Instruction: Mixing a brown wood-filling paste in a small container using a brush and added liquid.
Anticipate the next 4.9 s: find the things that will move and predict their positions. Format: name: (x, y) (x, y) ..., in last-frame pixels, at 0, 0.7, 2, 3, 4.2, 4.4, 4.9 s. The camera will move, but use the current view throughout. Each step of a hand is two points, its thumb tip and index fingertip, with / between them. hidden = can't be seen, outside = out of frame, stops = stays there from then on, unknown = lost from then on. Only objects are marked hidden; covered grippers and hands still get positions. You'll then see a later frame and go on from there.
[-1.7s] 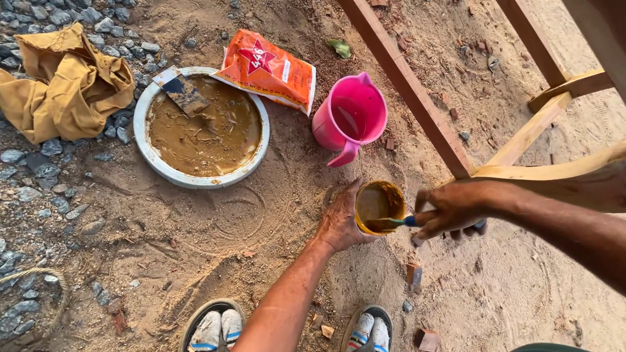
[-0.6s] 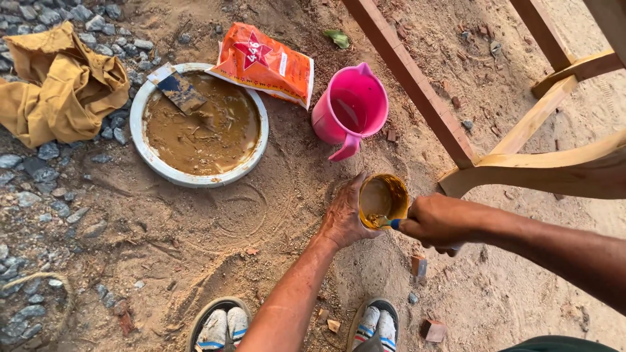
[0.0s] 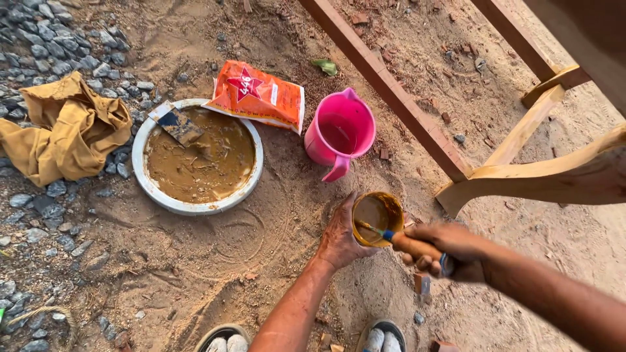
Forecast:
putty knife with wooden handle and blue collar: (393, 238) (428, 246) (422, 223) (410, 201) (404, 240) (414, 225) (397, 236)
right hand: (411, 230)/(398, 244) (447, 269)/(441, 253) (435, 195)/(438, 204) (413, 177)/(415, 185) (421, 220)/(422, 226) (426, 199)/(427, 208) (415, 218)/(416, 226)

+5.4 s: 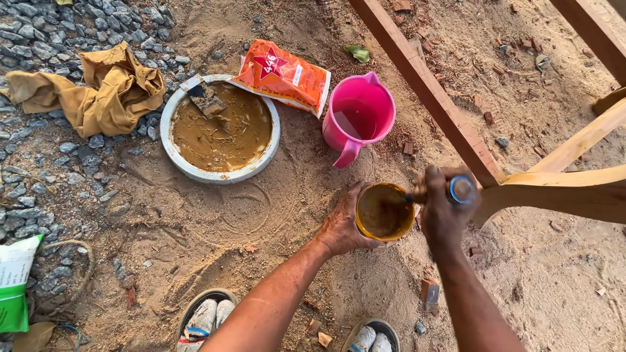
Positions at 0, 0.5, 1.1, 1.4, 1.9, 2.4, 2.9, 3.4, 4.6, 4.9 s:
putty knife with wooden handle and blue collar: (415, 198) (412, 227) (398, 199) (417, 227) (402, 191) (422, 226) (401, 188) (408, 225) (414, 217) (417, 192)
right hand: (429, 172)/(433, 179) (431, 201)/(433, 210) (416, 178)/(420, 188) (434, 206)/(436, 215) (420, 168)/(423, 178) (444, 201)/(445, 213) (418, 160)/(423, 169) (441, 198)/(444, 212) (452, 176)/(449, 193) (470, 158)/(466, 174)

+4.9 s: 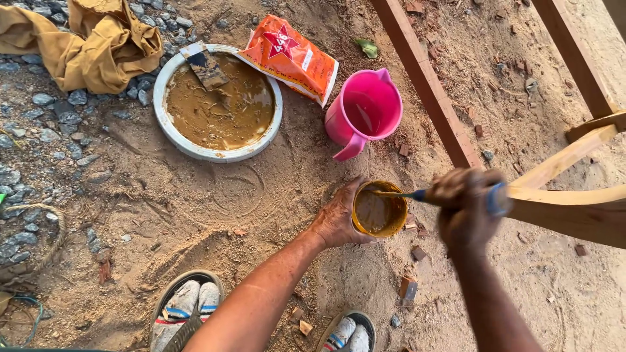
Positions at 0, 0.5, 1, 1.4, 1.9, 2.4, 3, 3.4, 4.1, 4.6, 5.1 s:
putty knife with wooden handle and blue collar: (423, 196) (407, 247) (440, 285) (451, 289) (435, 244) (438, 260) (430, 267) (455, 294) (445, 264) (425, 272) (444, 297)
right hand: (480, 171)/(472, 186) (423, 277)/(427, 283) (472, 336)/(475, 340) (495, 346)/(494, 347) (512, 269)/(492, 270) (490, 291)/(485, 292) (443, 296)/(446, 275) (472, 327)/(476, 304) (464, 294)/(466, 279) (431, 313)/(437, 288) (456, 337)/(460, 313)

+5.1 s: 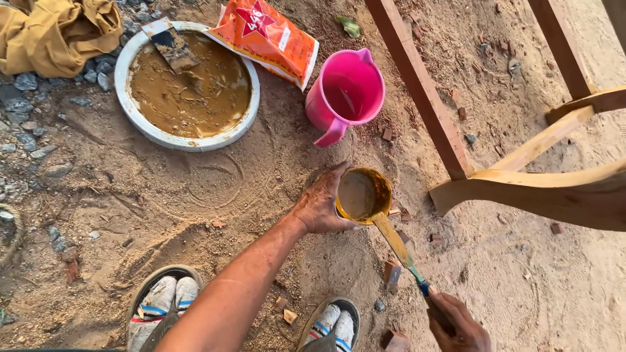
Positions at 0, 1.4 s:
putty knife with wooden handle and blue collar: (419, 279) (421, 222)
right hand: (430, 316)/(433, 293) (452, 231)/(435, 219)

